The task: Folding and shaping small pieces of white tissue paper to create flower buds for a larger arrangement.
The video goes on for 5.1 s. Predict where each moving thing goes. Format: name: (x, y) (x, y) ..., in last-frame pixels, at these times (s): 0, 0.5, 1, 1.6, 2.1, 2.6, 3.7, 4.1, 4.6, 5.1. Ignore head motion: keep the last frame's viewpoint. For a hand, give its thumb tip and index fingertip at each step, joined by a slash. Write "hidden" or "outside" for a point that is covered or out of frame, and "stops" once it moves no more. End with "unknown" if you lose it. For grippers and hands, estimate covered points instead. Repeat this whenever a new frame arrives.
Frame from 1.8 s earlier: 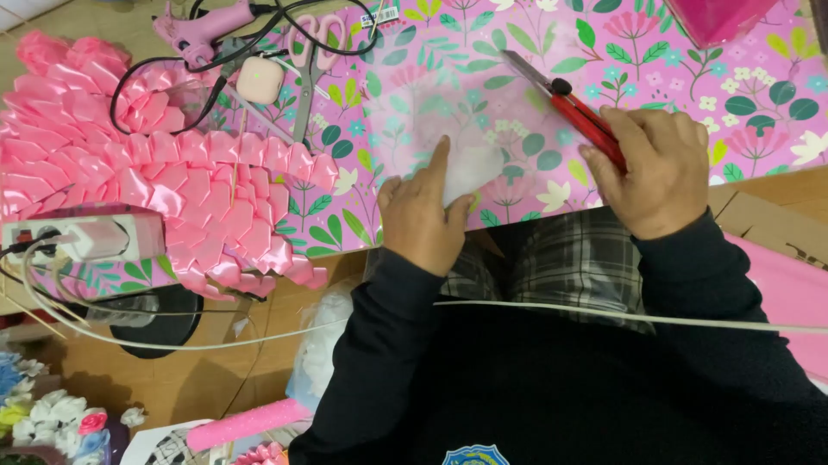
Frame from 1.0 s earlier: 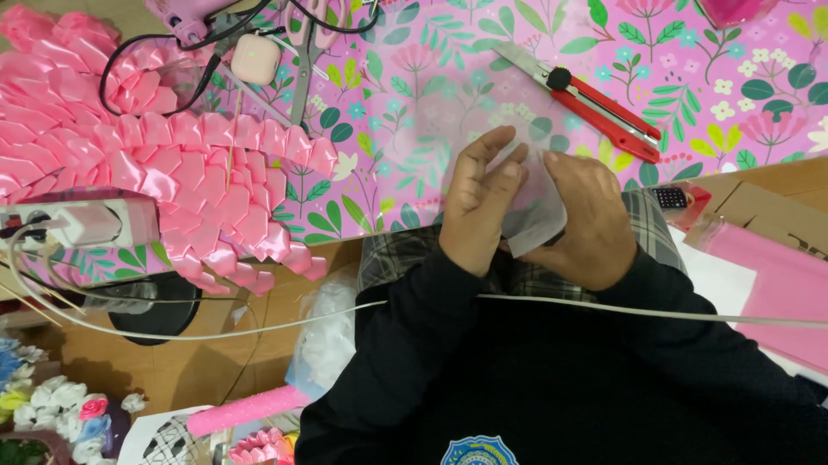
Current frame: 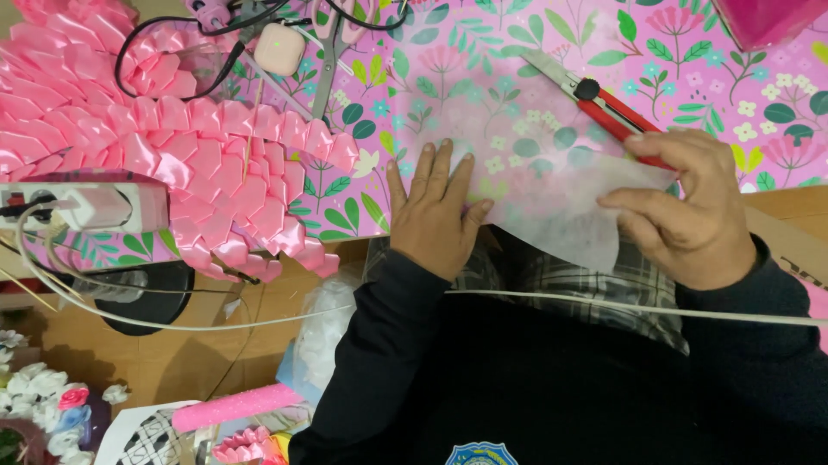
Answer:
white tissue paper piece: (556, 207) (479, 169) (469, 162) (463, 151) (468, 160) (464, 165) (468, 160) (480, 151) (479, 146) (484, 144)
left hand: (489, 201)/(469, 158) (459, 208)/(421, 160) (458, 202)/(437, 164) (455, 208)/(428, 162) (454, 204)/(433, 177) (453, 207)/(421, 161) (440, 183)/(391, 137) (454, 157)/(416, 108) (444, 161)/(416, 126) (440, 160)/(420, 131)
right hand: (626, 210)/(605, 197) (465, 143)/(465, 137) (484, 181)/(483, 135) (485, 243)/(463, 160) (482, 239)/(465, 162) (498, 195)/(473, 182) (518, 135)/(505, 95) (512, 141)/(523, 87) (491, 171)/(494, 141) (490, 170)/(497, 136)

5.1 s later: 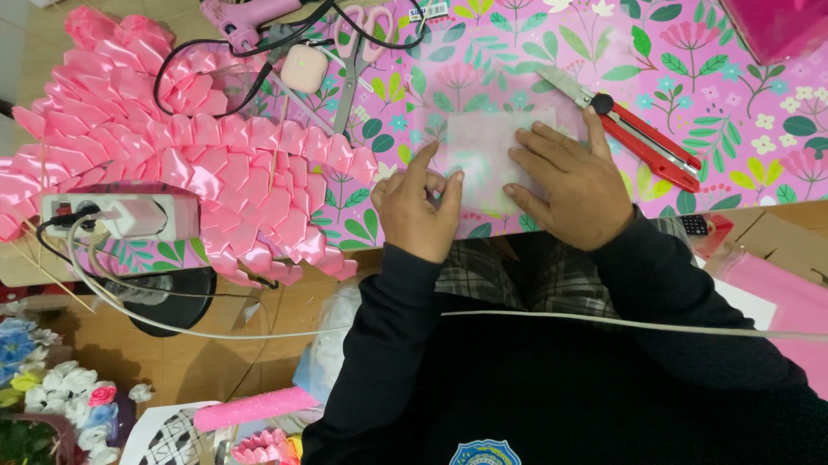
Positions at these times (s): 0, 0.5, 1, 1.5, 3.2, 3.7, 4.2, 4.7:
red utility knife: (622, 125) (622, 125) (622, 125) (622, 125) outside (625, 125) stops
left hand: (455, 175)/(436, 148) (454, 175)/(439, 148) (440, 175)/(442, 155) (452, 180)/(458, 158) unknown
right hand: (504, 185)/(511, 152) (501, 192)/(512, 150) (506, 211)/(513, 182) (538, 183)/(536, 171) outside/(768, 197) (528, 237)/(515, 163) (623, 178)/(617, 140) (539, 189)/(535, 161)

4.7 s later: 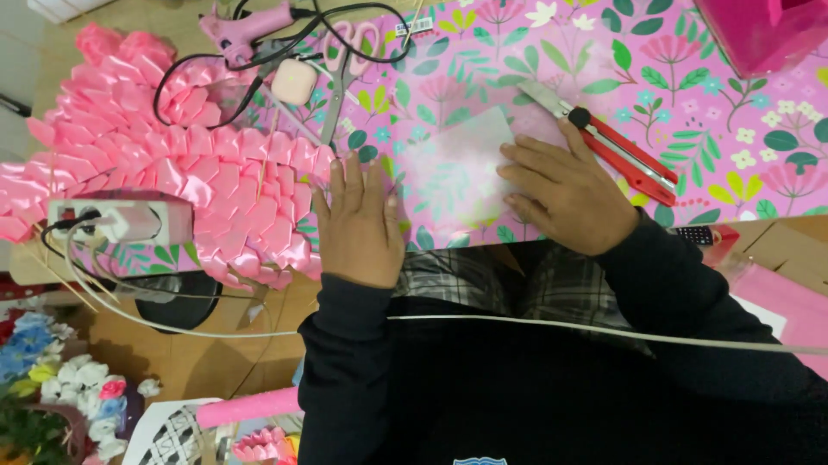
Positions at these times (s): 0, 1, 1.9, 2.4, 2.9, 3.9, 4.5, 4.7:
red utility knife: (602, 139) (602, 139) (602, 139) (602, 139) (602, 139) (641, 251) (596, 274) (600, 271)
left hand: (388, 198)/(378, 157) (434, 202)/(413, 163) (492, 176)/(472, 128) (497, 176)/(477, 128) (496, 176)/(477, 127) (489, 170)/(472, 124) (495, 167)/(477, 122) (498, 167)/(478, 122)
right hand: (508, 197)/(504, 170) (503, 202)/(501, 172) (493, 185)/(504, 138) (494, 176)/(506, 129) (549, 244)/(550, 212) (661, 271)/(626, 256) (616, 295)/(591, 264) (617, 292)/(595, 259)

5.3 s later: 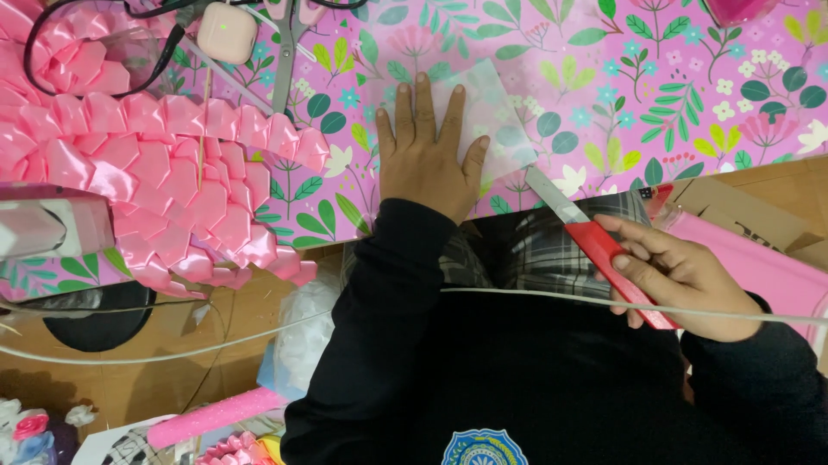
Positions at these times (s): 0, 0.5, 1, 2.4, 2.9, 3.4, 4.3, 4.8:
red utility knife: (589, 236) (569, 217) (549, 201) (566, 171) (554, 151) (544, 141) (547, 107) (583, 73)
left hand: (485, 138)/(459, 88) (486, 141)/(459, 89) (487, 141)/(459, 89) (490, 144)/(459, 90) (490, 145)/(458, 89) (490, 145)/(458, 88) (491, 146)/(457, 89) (497, 193)/(473, 137)
right hand: (622, 265)/(600, 217) (593, 284)/(586, 202) (572, 250)/(566, 187) (589, 217)/(588, 178) (573, 192)/(572, 156) (560, 179)/(556, 143) (567, 143)/(573, 103) (591, 116)/(601, 79)

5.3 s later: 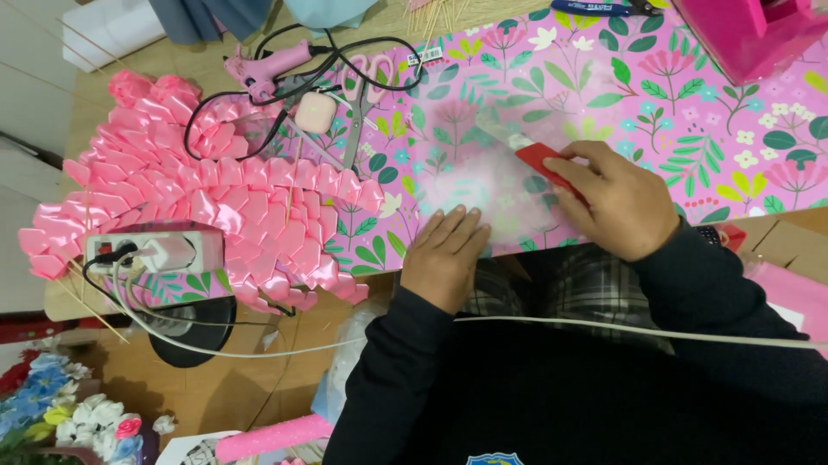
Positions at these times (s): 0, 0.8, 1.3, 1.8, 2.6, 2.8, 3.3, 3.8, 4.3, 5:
red utility knife: (540, 158) (526, 151) stops
white tissue paper piece: (472, 196) (482, 212) (501, 261) (531, 230) (535, 245) (532, 251) (536, 251) (543, 281) (535, 263) (535, 265)
left hand: (481, 244)/(490, 226) (447, 261)/(466, 239) (488, 246)/(487, 231) (498, 256)/(505, 237) (493, 260)/(501, 226) (481, 257)/(484, 219) (486, 260)/(483, 215) (466, 252)/(488, 244) (509, 269)/(468, 197) (520, 272)/(483, 184)
right hand: (560, 183)/(550, 159) (553, 184)/(552, 148) (545, 294)/(535, 191) (577, 237)/(574, 171) (570, 258)/(555, 179) (576, 252)/(571, 224) (589, 269)/(577, 248) (597, 266)/(589, 255) (572, 255)/(557, 263) (548, 267)/(533, 251)

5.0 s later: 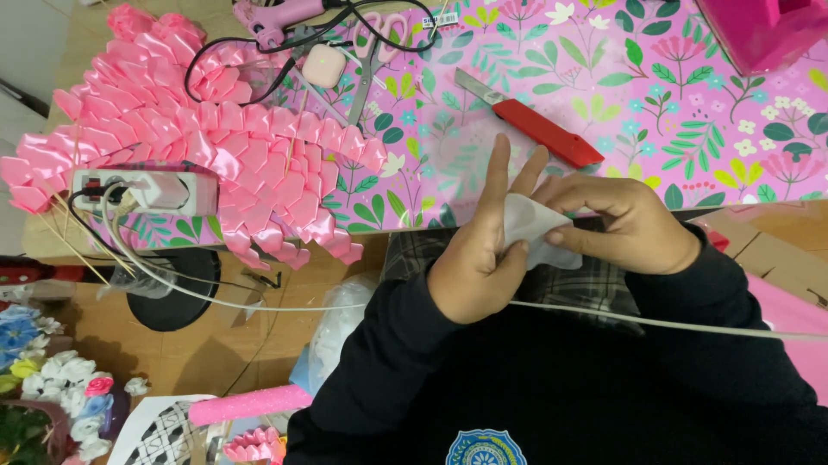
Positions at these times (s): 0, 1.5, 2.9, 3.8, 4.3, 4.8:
white tissue paper piece: (536, 231) (552, 184) (530, 232) (537, 210) (519, 233) (545, 223)
left hand: (520, 238)/(495, 142) (497, 281)/(454, 172) (513, 232)/(491, 208) (539, 222)/(492, 189) (532, 225)/(521, 219) (544, 233)/(533, 221)
right hand: (547, 237)/(534, 220) (579, 186)/(576, 167) (543, 235)/(535, 218) (539, 225)/(554, 198) (538, 240)/(559, 223) (546, 238)/(573, 191)

